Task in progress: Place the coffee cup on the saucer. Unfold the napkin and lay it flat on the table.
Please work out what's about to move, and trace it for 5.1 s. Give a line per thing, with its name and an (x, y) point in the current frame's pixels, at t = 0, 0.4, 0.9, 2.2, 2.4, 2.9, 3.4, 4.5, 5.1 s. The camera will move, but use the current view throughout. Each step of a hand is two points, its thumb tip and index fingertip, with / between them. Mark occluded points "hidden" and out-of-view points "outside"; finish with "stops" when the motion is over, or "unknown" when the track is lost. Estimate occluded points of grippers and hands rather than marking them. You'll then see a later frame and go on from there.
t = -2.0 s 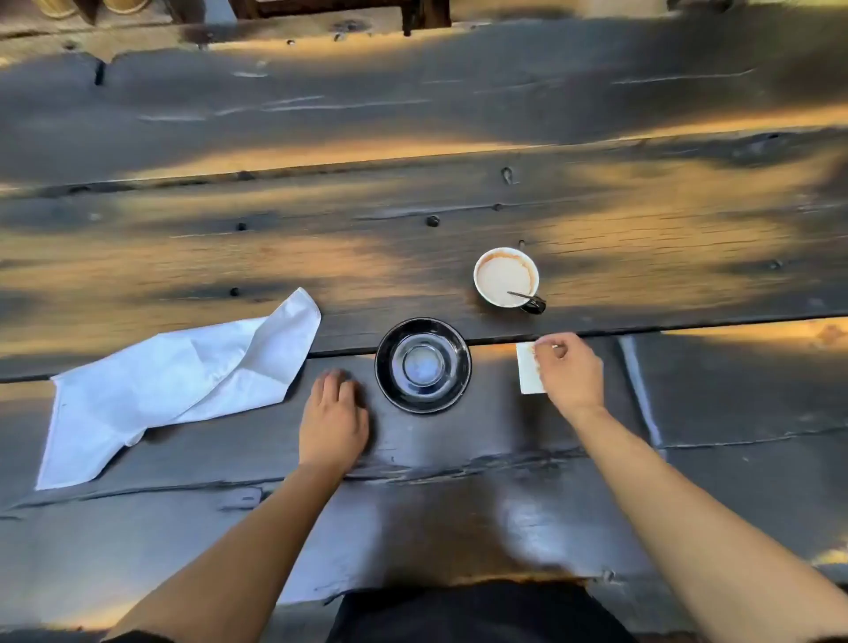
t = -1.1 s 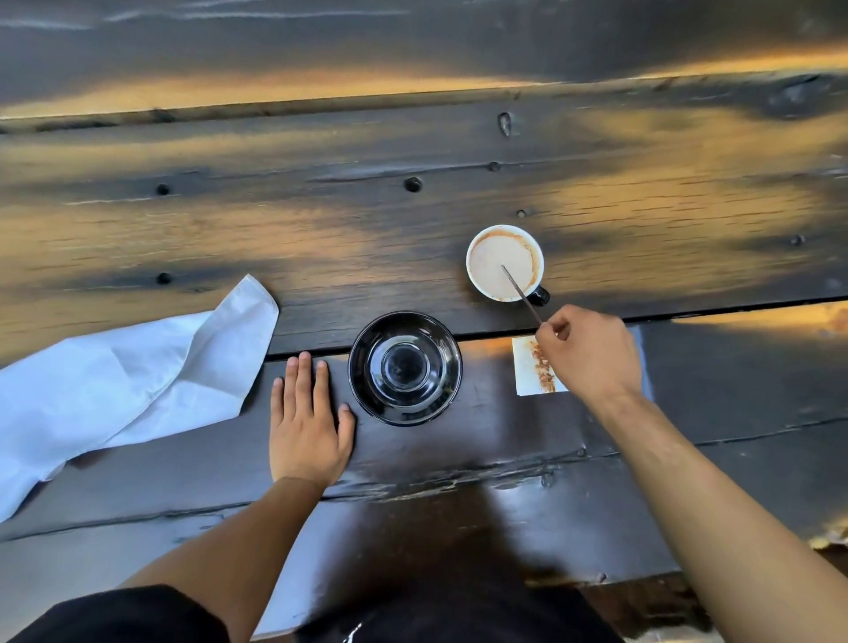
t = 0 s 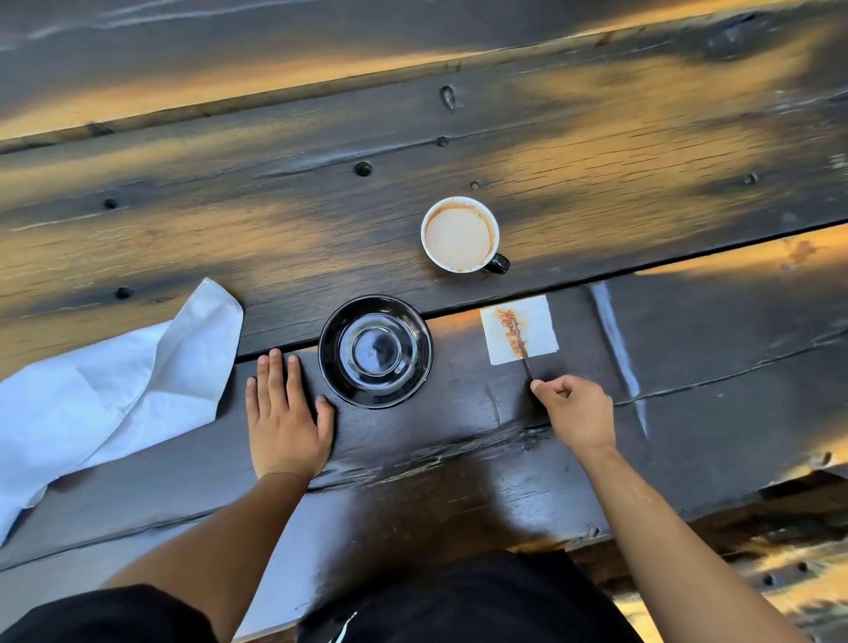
black coffee cup with white interior: (461, 236) (461, 236) (462, 235) (370, 354) stops
left hand: (316, 398)/(286, 362) (316, 398)/(285, 361) (316, 398)/(285, 361) (319, 399)/(286, 361) (320, 398)/(287, 360) (319, 397)/(286, 360) (318, 397)/(286, 360) (325, 471)/(300, 426) outside/(327, 642)
right hand: (536, 380)/(540, 400) (532, 330)/(524, 337) (503, 254)/(489, 271) (416, 353)/(432, 383) (418, 354)/(433, 382) (422, 339)/(423, 350) (419, 332)/(417, 343) (451, 494)/(441, 439) (470, 603)/(471, 598)

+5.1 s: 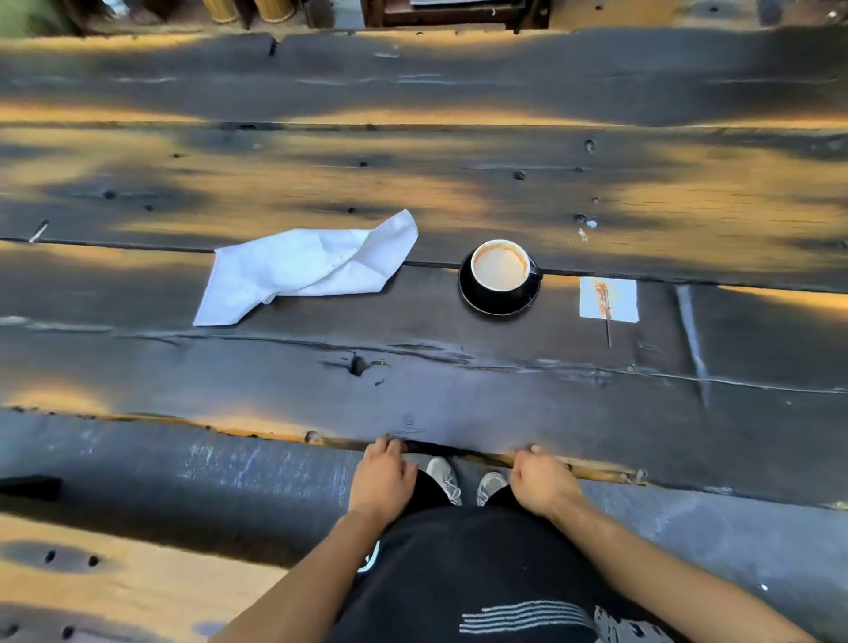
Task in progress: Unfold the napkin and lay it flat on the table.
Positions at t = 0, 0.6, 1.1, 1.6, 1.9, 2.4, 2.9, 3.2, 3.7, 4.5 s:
white cloth napkin: (305, 265) (305, 265) (305, 265) (305, 265) (305, 265) (305, 263) (311, 261) (306, 264) (291, 334) outside
left hand: (405, 468)/(400, 466) (359, 508)/(351, 514) (251, 462)/(245, 471) (226, 417)/(222, 438) (218, 370)/(218, 380) (252, 274)/(253, 290) (250, 264)/(257, 262) (236, 273)/(229, 272) (186, 331)/(189, 350) outside
right hand: (520, 473)/(520, 478) (485, 486)/(492, 501) (382, 453)/(378, 466) (347, 407)/(342, 416) (344, 364)/(339, 371) (376, 251)/(376, 259) (397, 242)/(427, 213) (402, 253)/(402, 255) (380, 347)/(380, 360) outside

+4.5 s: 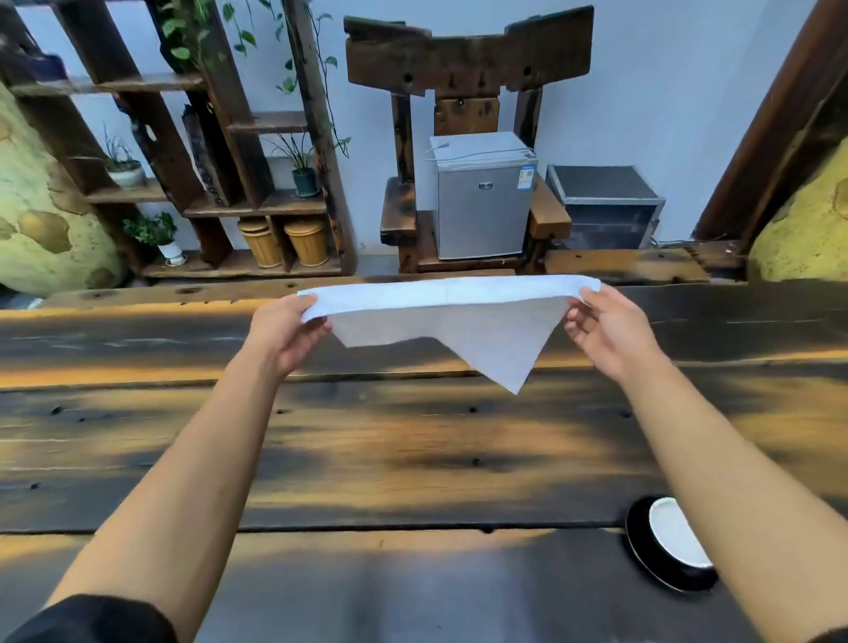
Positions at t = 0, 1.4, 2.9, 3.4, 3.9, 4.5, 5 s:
white cloth napkin: (448, 314) (439, 532) stops
left hand: (319, 298)/(320, 296) outside (353, 478)/(348, 452) stops
right hand: (580, 293)/(574, 283) (577, 640)/(575, 642) (367, 478)/(372, 452) (472, 455)/(484, 439) (392, 476)/(394, 454) (373, 481)/(375, 458) (495, 487)/(506, 467)

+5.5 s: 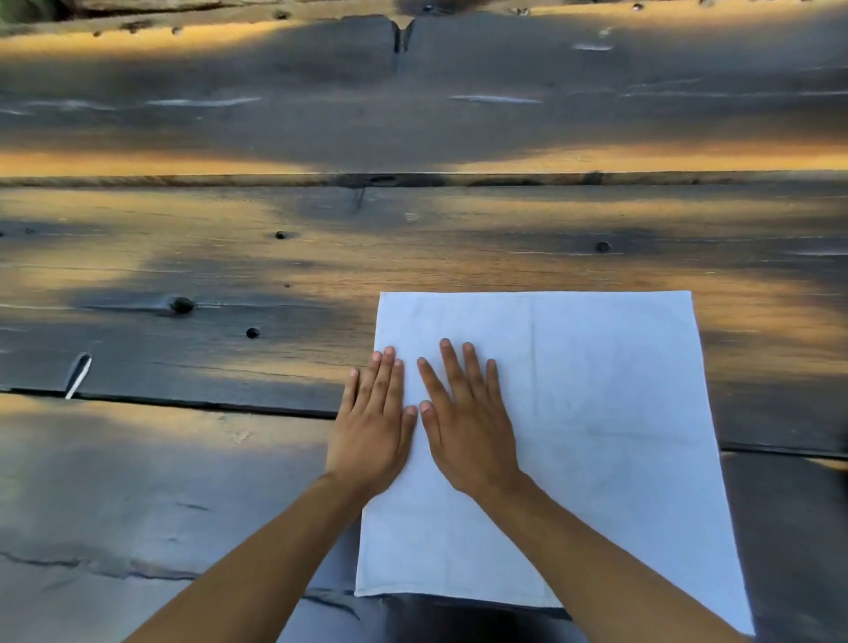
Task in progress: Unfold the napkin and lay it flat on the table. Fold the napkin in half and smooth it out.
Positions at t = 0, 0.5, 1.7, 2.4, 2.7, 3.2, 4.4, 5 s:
white cloth napkin: (538, 432) (538, 432) (538, 432) (538, 432) (538, 432) (538, 432) (538, 432) (550, 445)
left hand: (409, 405)/(392, 361) (406, 406)/(392, 360) (411, 495)/(397, 443) (410, 500)/(392, 444) (410, 499)/(391, 443) (412, 488)/(394, 433) (391, 604)/(380, 577) (366, 593)/(364, 592)
right hand: (429, 405)/(431, 362) (644, 403)/(658, 370) (424, 489)/(430, 437) (510, 481)/(527, 431) (485, 513)/(481, 463) (571, 477)/(585, 430) (703, 634)/(689, 577) outside/(722, 618)

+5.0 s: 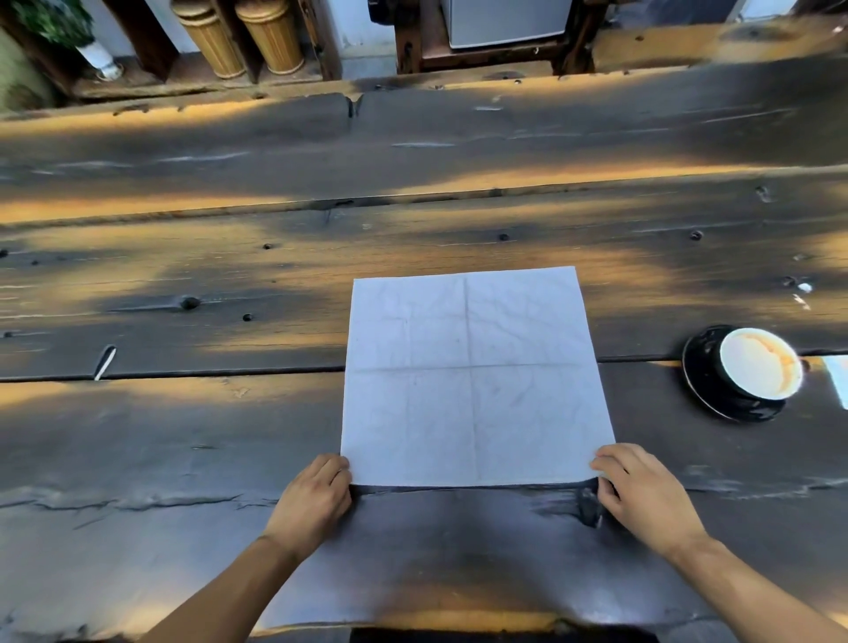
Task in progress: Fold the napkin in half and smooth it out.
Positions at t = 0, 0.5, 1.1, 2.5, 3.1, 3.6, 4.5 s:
white cloth napkin: (472, 369) (480, 371) (464, 393) (462, 380) stops
left hand: (343, 483)/(341, 488) (347, 469)/(346, 476) (320, 472)/(324, 482) (345, 333)/(345, 340) (364, 369)/(359, 349) (368, 372)/(354, 340) (370, 371)/(354, 338)
right hand: (612, 492)/(600, 473) (628, 493)/(613, 471) (631, 472)/(629, 478) (583, 335)/(580, 346) (456, 350)/(460, 334) (421, 375)/(430, 342) (418, 373)/(420, 343)

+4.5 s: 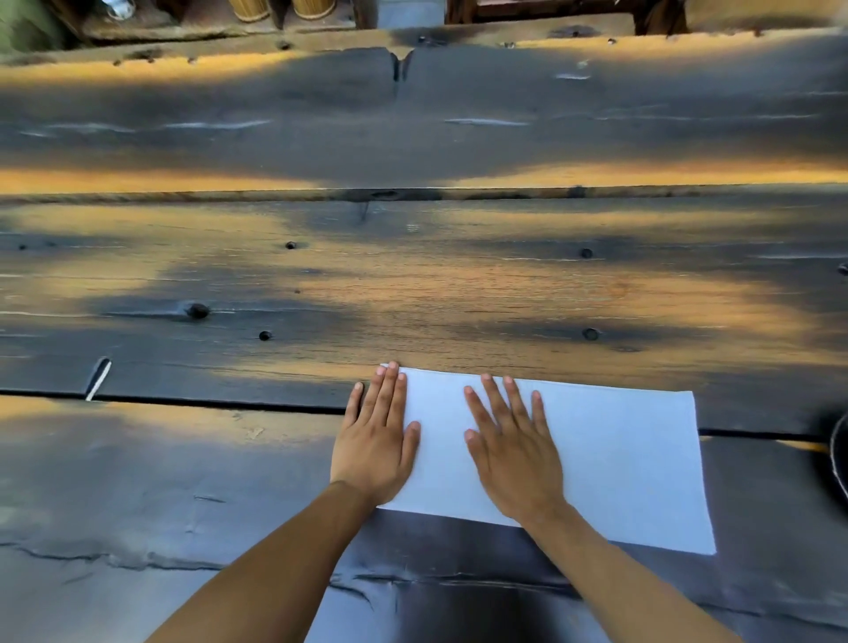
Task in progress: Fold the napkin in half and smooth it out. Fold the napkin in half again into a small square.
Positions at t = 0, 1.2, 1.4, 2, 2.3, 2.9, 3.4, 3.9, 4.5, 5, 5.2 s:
white cloth napkin: (538, 455) (538, 455) (538, 455) (538, 455) (538, 455) (528, 464) (505, 478) (457, 514) (444, 576) (429, 508) (430, 498)
left hand: (412, 420)/(394, 374) (410, 462)/(390, 413) (409, 462)/(390, 414) (409, 463)/(391, 413) (411, 464)/(391, 413) (589, 582)/(612, 556) (568, 614)/(574, 610) (457, 597)/(447, 640) (367, 576)/(382, 608) (345, 448)/(359, 480) (348, 439)/(362, 466)
right hand: (473, 429)/(476, 387) (593, 493)/(602, 447) (611, 483)/(628, 448) (575, 484)/(585, 437) (629, 490)/(638, 443) (672, 589)/(671, 558) (575, 631)/(584, 616) (583, 593)/(588, 594) (502, 531)/(496, 539) (478, 422)/(475, 435) (480, 415)/(477, 426)

